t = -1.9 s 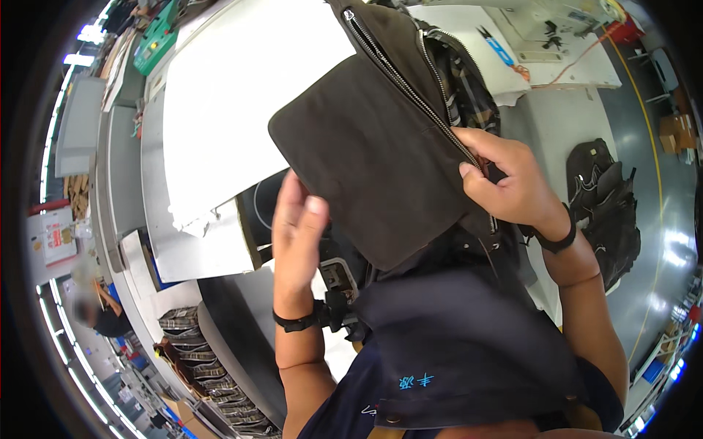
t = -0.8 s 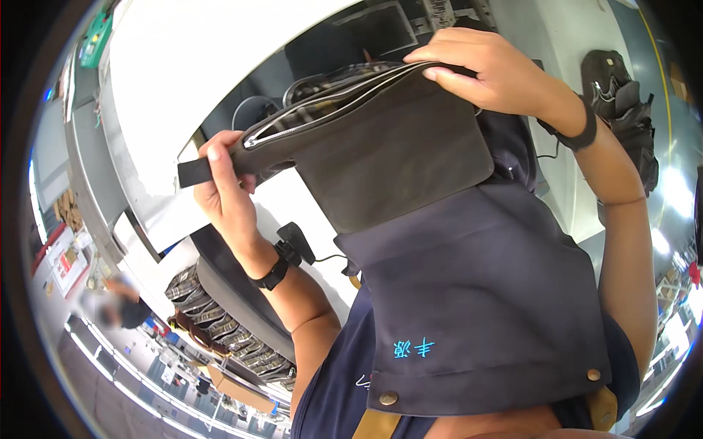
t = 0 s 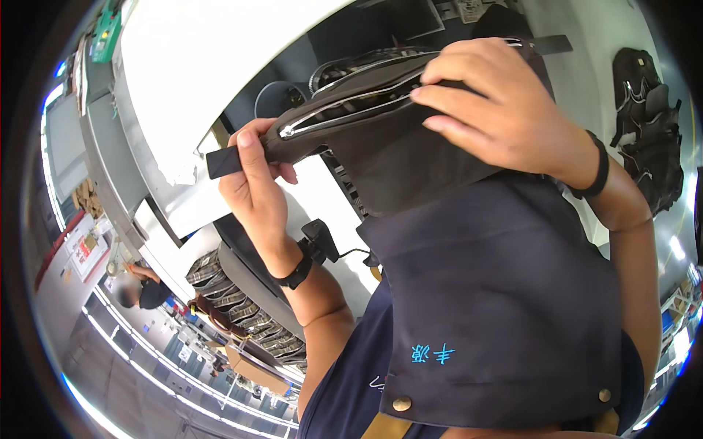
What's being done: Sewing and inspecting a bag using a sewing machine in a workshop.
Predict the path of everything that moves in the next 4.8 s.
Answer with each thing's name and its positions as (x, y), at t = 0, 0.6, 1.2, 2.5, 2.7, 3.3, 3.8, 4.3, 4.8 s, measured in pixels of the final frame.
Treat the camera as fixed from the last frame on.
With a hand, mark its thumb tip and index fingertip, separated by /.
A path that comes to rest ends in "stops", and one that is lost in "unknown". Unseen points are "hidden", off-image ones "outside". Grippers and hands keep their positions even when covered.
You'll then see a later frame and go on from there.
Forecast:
dark olive zippered bag with plaid lining: (390, 126) (427, 78) (404, 151) (400, 138) (404, 132) (413, 138) (409, 144) (411, 143) (415, 142)
left hand: (244, 135)/(275, 127) (247, 137)/(257, 121) (267, 127)/(292, 105) (296, 107)/(291, 92) (287, 102)/(296, 84) (304, 95)/(304, 77) (297, 104)/(314, 75) (313, 95)/(330, 74) (314, 94)/(335, 73)
right hand: (443, 119)/(433, 98) (333, 159)/(326, 124) (341, 104)/(347, 98) (331, 96)/(330, 117) (330, 93)/(318, 102) (341, 78)/(329, 109) (326, 105)/(325, 112) (333, 94)/(337, 109) (336, 106)/(331, 110)

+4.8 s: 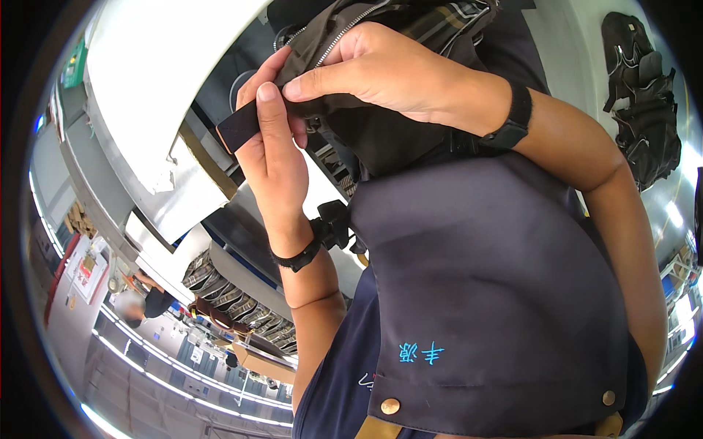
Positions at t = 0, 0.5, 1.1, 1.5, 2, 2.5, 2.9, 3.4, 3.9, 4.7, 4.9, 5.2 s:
dark olive zippered bag with plaid lining: (384, 119) (391, 111) (393, 112) (391, 121) (174, 136) outside outside outside hidden hidden hidden hidden
left hand: (264, 83)/(289, 55) (251, 90)/(280, 62) (257, 92)/(282, 67) (260, 111)/(280, 90) unknown
right hand: (292, 90)/(290, 95) (321, 89)/(312, 91) (324, 92)/(312, 91) (321, 102)/(309, 102) unknown

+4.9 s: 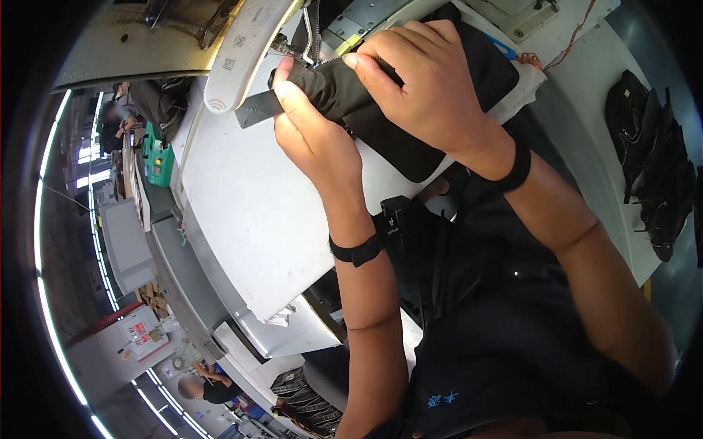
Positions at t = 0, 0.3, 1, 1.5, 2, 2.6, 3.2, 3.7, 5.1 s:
dark olive zippered bag with plaid lining: (390, 121) (393, 115) (391, 104) (393, 92) (392, 94) (399, 109) (406, 110) (407, 104) (417, 98)
left hand: (280, 86)/(295, 60) (289, 88)/(307, 66) (296, 82)/(284, 67) (328, 95)/(302, 87) (327, 94)/(300, 79) (314, 82)/(303, 71) (284, 58)/(298, 70) (291, 62)/(296, 53) (347, 87)/(308, 61)
right hand: (358, 61)/(371, 62) (367, 58)/(376, 58) (368, 50)/(382, 55) (379, 56)/(386, 57) (376, 55)/(386, 58) (370, 45)/(391, 55) (353, 28)/(369, 31) (345, 25)/(352, 20) (358, 46)/(367, 47)

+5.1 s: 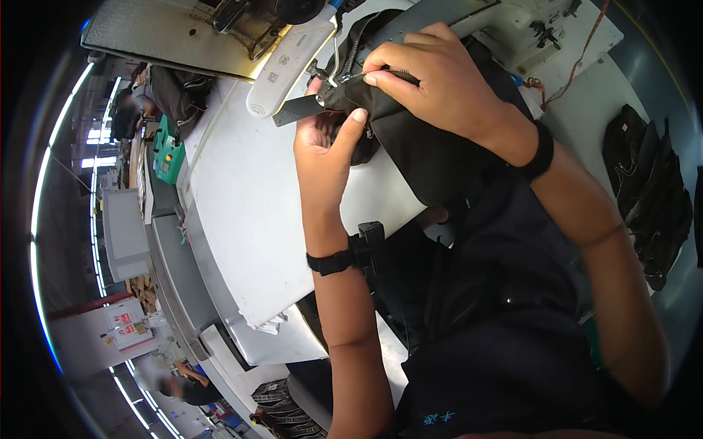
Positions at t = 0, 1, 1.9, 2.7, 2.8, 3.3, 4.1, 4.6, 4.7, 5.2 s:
dark olive zippered bag with plaid lining: (423, 126) (419, 118) (416, 124) (412, 119) (410, 119) (408, 119) (417, 128) (416, 129) (417, 128) (424, 128)
left hand: (362, 111)/(329, 83) (321, 106)/(312, 98) (270, 110)/(270, 102) (327, 99)/(331, 91) (329, 100)/(336, 95) (327, 99)/(353, 108) (322, 96)/(325, 85) stops
right hand: (376, 75)/(383, 77) (372, 78)/(355, 61) (372, 81)/(352, 60) (390, 80)/(356, 75) (391, 82)/(358, 77) (394, 84)/(357, 77) (386, 81)/(354, 77) stops

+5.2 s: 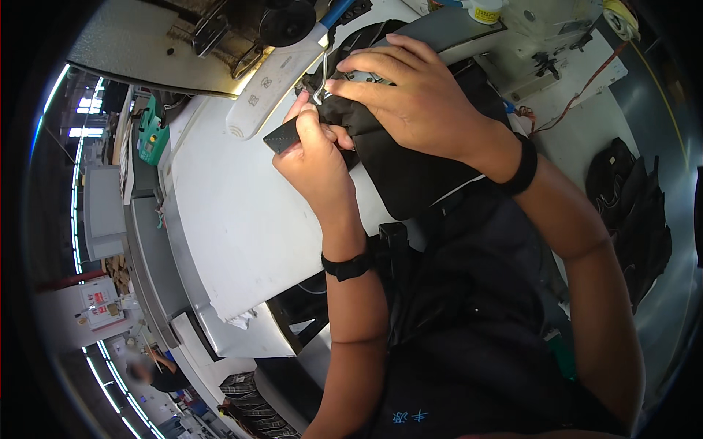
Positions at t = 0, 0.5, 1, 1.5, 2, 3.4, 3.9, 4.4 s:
dark olive zippered bag with plaid lining: (406, 148) (406, 149) (407, 151) (401, 155) (396, 150) (415, 128) stops

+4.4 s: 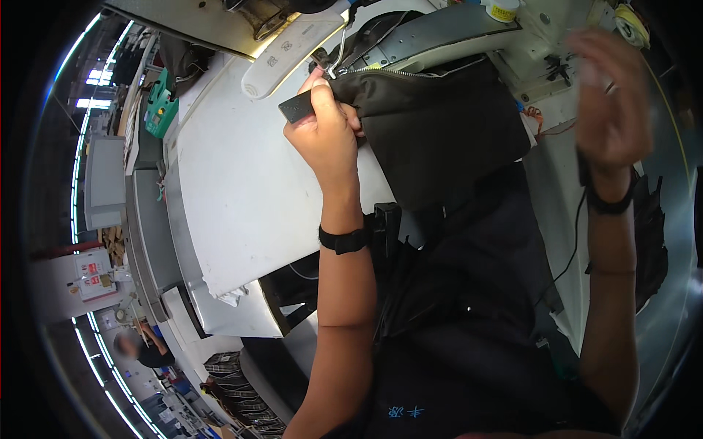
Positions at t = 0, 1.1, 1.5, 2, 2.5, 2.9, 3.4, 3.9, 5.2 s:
left hand: (317, 81)/(323, 67) (354, 76)/(344, 68) (331, 85)/(327, 73) (344, 84)/(333, 68) (353, 82)/(341, 73) (356, 81)/(345, 74) (354, 80)/(344, 74) (355, 78)/(344, 72) (354, 73)/(353, 95)
right hand: (571, 48)/(571, 28) (359, 69)/(357, 64) (358, 82)/(351, 67) (355, 71)/(354, 70) (359, 66)/(358, 66) (355, 70)/(371, 65) (347, 74)/(378, 65) (360, 60)/(380, 59) (356, 61)/(356, 64)

